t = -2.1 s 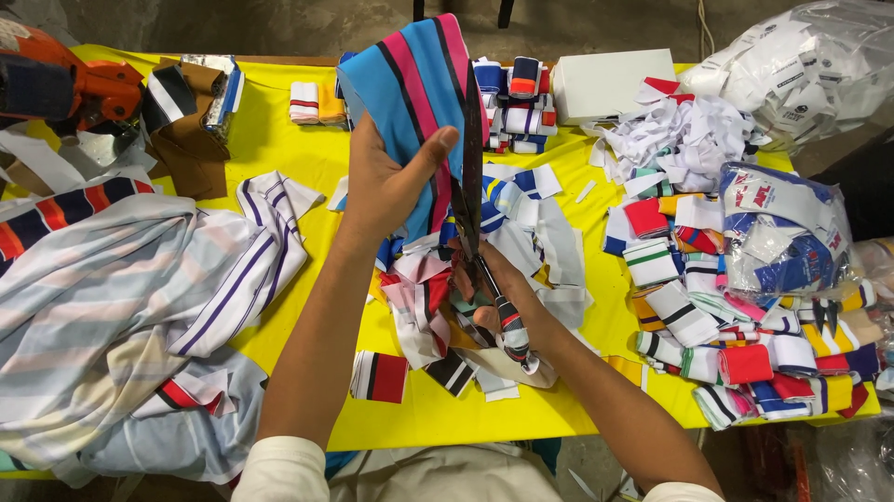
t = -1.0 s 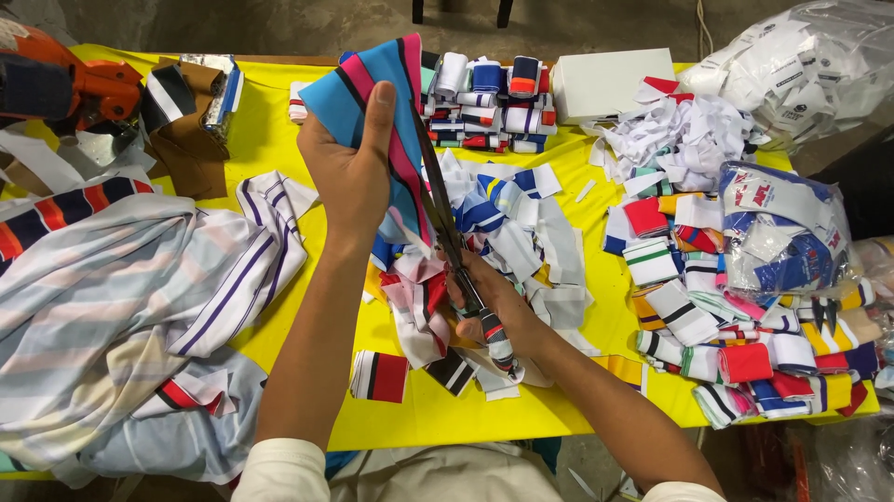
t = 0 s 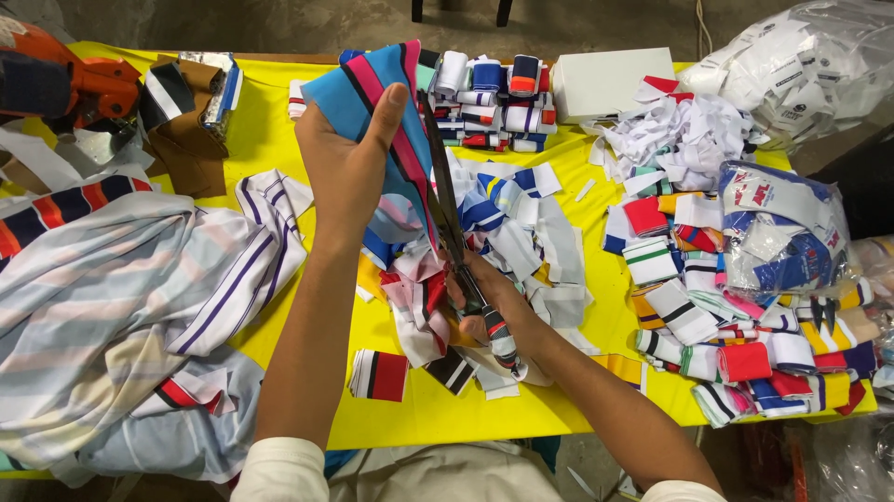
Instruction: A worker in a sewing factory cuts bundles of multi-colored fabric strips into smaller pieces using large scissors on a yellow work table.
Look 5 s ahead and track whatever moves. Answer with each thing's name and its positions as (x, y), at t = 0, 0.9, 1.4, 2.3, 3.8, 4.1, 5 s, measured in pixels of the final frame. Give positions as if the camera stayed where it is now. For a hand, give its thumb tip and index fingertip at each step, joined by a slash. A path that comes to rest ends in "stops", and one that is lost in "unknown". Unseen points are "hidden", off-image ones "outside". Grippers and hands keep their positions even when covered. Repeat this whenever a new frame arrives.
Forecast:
blue, pink and black striped fabric strip: (384, 119) (392, 119) (400, 116) (416, 123) (410, 119) stops
left hand: (395, 91)/(374, 91) (382, 92)/(388, 115) (392, 95)/(392, 103) (395, 103)/(403, 141) (381, 103)/(393, 134) (383, 105)/(396, 130) (385, 110)/(402, 143)
right hand: (466, 264)/(432, 272) (451, 325)/(435, 262) (445, 332)/(436, 280) (459, 320)/(447, 268) (448, 309)/(442, 267) (448, 308)/(444, 267) (450, 327)/(449, 273)

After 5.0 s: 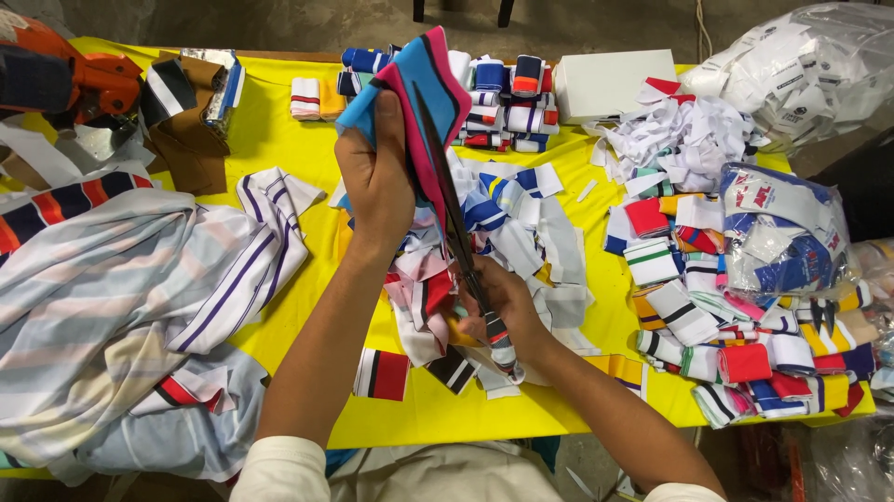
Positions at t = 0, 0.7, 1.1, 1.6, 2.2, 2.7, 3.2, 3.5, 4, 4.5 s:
large black scissors: (464, 257) (472, 251) (471, 252) (471, 252) (471, 252) (505, 272) (468, 293) stops
blue, pink and black striped fabric strip: (415, 109) (434, 109) (433, 112) (434, 112) (435, 119) (356, 110) (403, 113) (464, 135) (395, 148) (468, 159)
left hand: (391, 103)/(407, 136) (439, 108)/(440, 126) (406, 111)/(425, 133) (399, 111)/(424, 132) (396, 110)/(419, 135) (301, 54)/(315, 88) (402, 131)/(401, 92) (458, 158)/(458, 144) (233, 75)/(256, 46) (333, 136)/(300, 145)
right hand: (453, 319)/(451, 267) (451, 314)/(456, 268) (450, 306)/(453, 259) (452, 303)/(457, 262) (453, 300)/(459, 263) (523, 341)/(523, 267) (493, 250)/(513, 161) (449, 169)/(481, 107) (533, 217)/(534, 216) (653, 130)/(649, 89)

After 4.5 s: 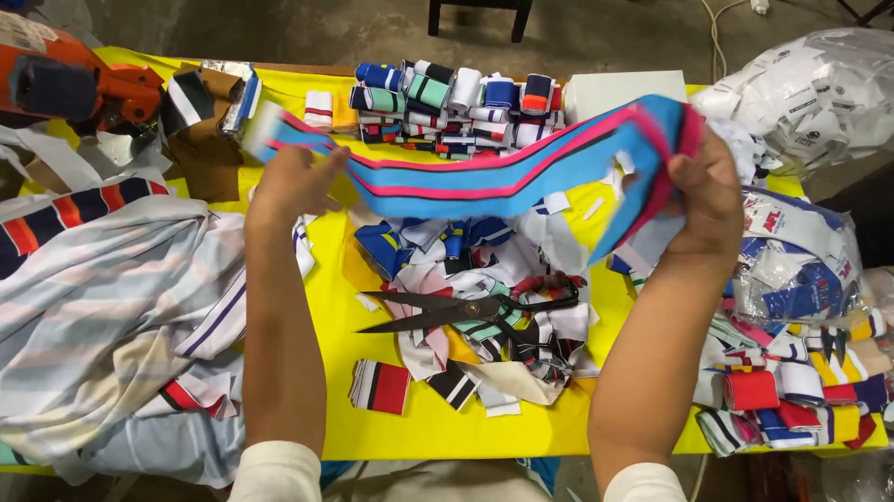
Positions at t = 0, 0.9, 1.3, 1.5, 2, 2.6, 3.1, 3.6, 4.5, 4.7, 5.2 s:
large black scissors: (475, 308) (475, 308) (475, 308) (475, 308) (481, 310) (491, 293) (465, 260) (466, 267) (445, 248) (443, 242) (441, 231)
blue, pink and black striped fabric strip: (482, 179) (478, 178) (481, 144) (471, 149) (400, 129) (281, 114) (357, 128) (363, 116) (360, 107) (369, 114) (375, 128)
left hand: (352, 152)/(320, 159) (445, 150)/(466, 148) (461, 158)/(468, 167) (461, 149)/(460, 142) (392, 121)/(378, 93) (263, 78)/(268, 82) (343, 98)/(356, 115) (372, 99)/(359, 105) (385, 103)/(355, 94) (399, 111)/(343, 77) (362, 92)/(367, 107)
right hand: (665, 158)/(661, 117) (520, 163)/(508, 160) (524, 150)/(515, 158) (508, 166)/(508, 166) (541, 348)/(525, 301) (550, 326)/(529, 293) (513, 336)/(474, 303) (502, 342)/(471, 306) (434, 304)/(440, 265) (436, 298)/(441, 264) (455, 256)/(438, 259)

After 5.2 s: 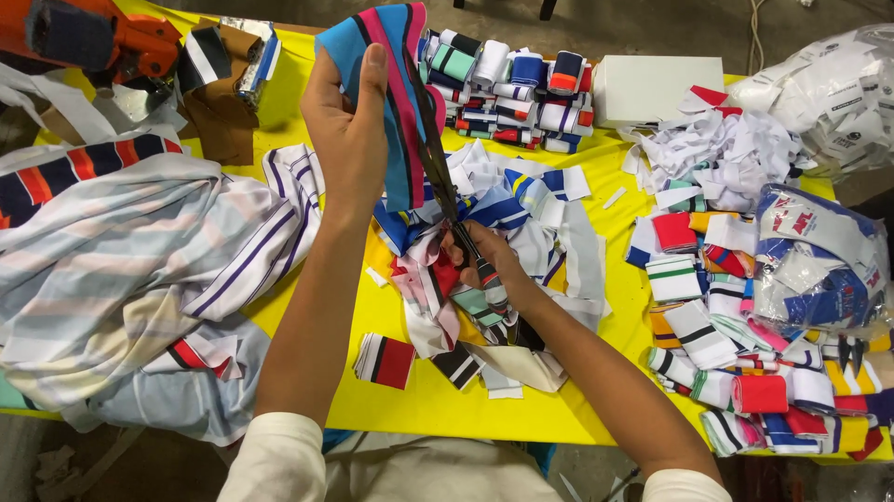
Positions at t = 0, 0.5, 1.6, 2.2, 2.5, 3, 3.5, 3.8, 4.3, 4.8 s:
large black scissors: (451, 212) (464, 215) (449, 232) (470, 231) (472, 229) (471, 236) stops
blue, pink and black striped fabric strip: (391, 98) (417, 96) (395, 107) (417, 103) (421, 105) stops
left hand: (380, 57)/(384, 74) (440, 90)/(423, 66) (363, 75)/(389, 98) (428, 86)/(418, 79) (414, 82)/(421, 76) (396, 92)/(422, 77) (390, 97)/(409, 66) (391, 96)/(406, 69) (387, 94)/(414, 77) (389, 97)/(409, 72)
right hand: (464, 239)/(446, 241) (470, 275)/(458, 259) (464, 298)/(453, 284) (487, 299)/(467, 281) (483, 297)/(468, 279) (470, 291)/(457, 277) (452, 309)/(450, 280) (460, 295)/(453, 273) (455, 289)/(460, 292) (457, 287)/(461, 293)

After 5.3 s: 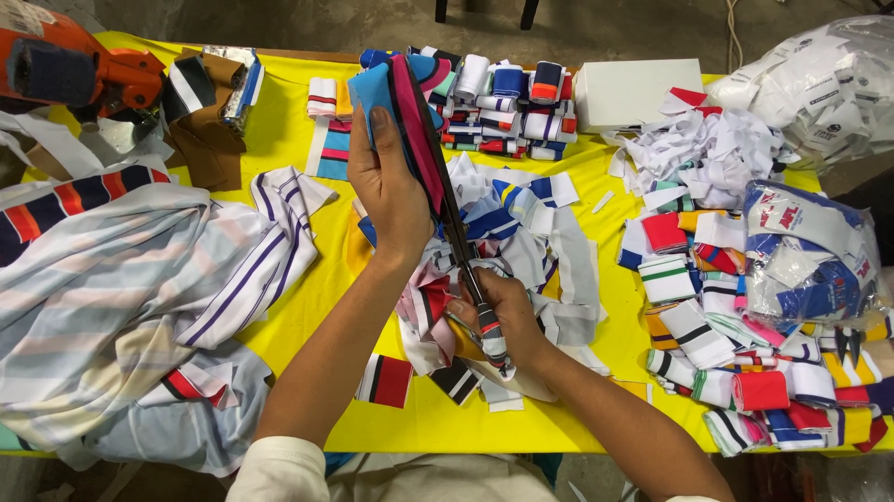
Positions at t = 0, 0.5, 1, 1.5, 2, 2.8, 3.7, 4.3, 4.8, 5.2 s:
large black scissors: (461, 254) (460, 252) (510, 281) (483, 301) stops
blue, pink and black striped fabric strip: (407, 123) (407, 120) (356, 113) (438, 160) (462, 188) (457, 173) (497, 178) (484, 205) (485, 211) (485, 201)
left hand: (380, 121)/(375, 89) (379, 118)/(382, 91) (323, 69)/(321, 42) (432, 140)/(431, 90) (466, 144)/(422, 188) (455, 192)/(448, 196) (299, 93)/(305, 127) (454, 142)/(488, 165) (485, 171)/(491, 194) (455, 141)/(468, 145)
right hand: (449, 299)/(459, 304) (447, 297)/(454, 300) (582, 336)/(553, 287) (491, 228)/(507, 155) (474, 216)/(499, 177) (503, 254)/(479, 224) (692, 262)/(680, 246) (531, 220)/(503, 223) (528, 181)/(501, 173) (516, 175)/(505, 177)

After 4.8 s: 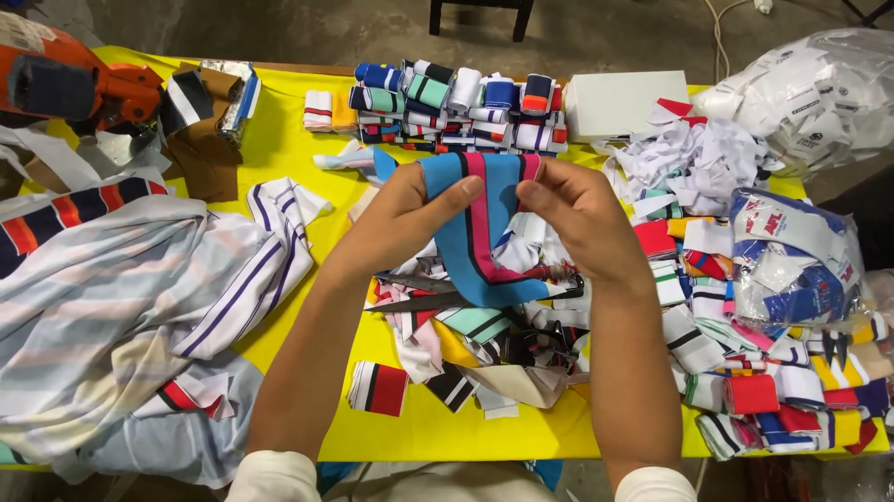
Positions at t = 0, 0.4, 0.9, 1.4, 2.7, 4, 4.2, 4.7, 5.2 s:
large black scissors: (461, 298) (461, 298) (476, 289) (484, 287) (552, 236) (496, 273) (491, 272) (489, 268) (479, 250)
blue, pink and black striped fabric strip: (478, 216) (477, 207) (402, 149) (394, 141) (389, 141) (404, 141) (401, 141) (417, 148) (409, 148)
left hand: (476, 178)/(483, 200) (447, 149)/(461, 153) (357, 95)/(368, 76) (359, 87)/(350, 67) (373, 105)/(335, 85) (423, 148)/(380, 95) (419, 149)/(381, 91) (447, 183)/(413, 103) (392, 110)/(384, 92)
right hand: (518, 187)/(493, 180) (506, 181)/(496, 183) (542, 342)/(533, 297) (551, 338)/(524, 285) (558, 342)/(558, 232) (540, 366)/(497, 275) (532, 364)/(493, 269) (496, 273)/(470, 251) (487, 267)/(468, 232)

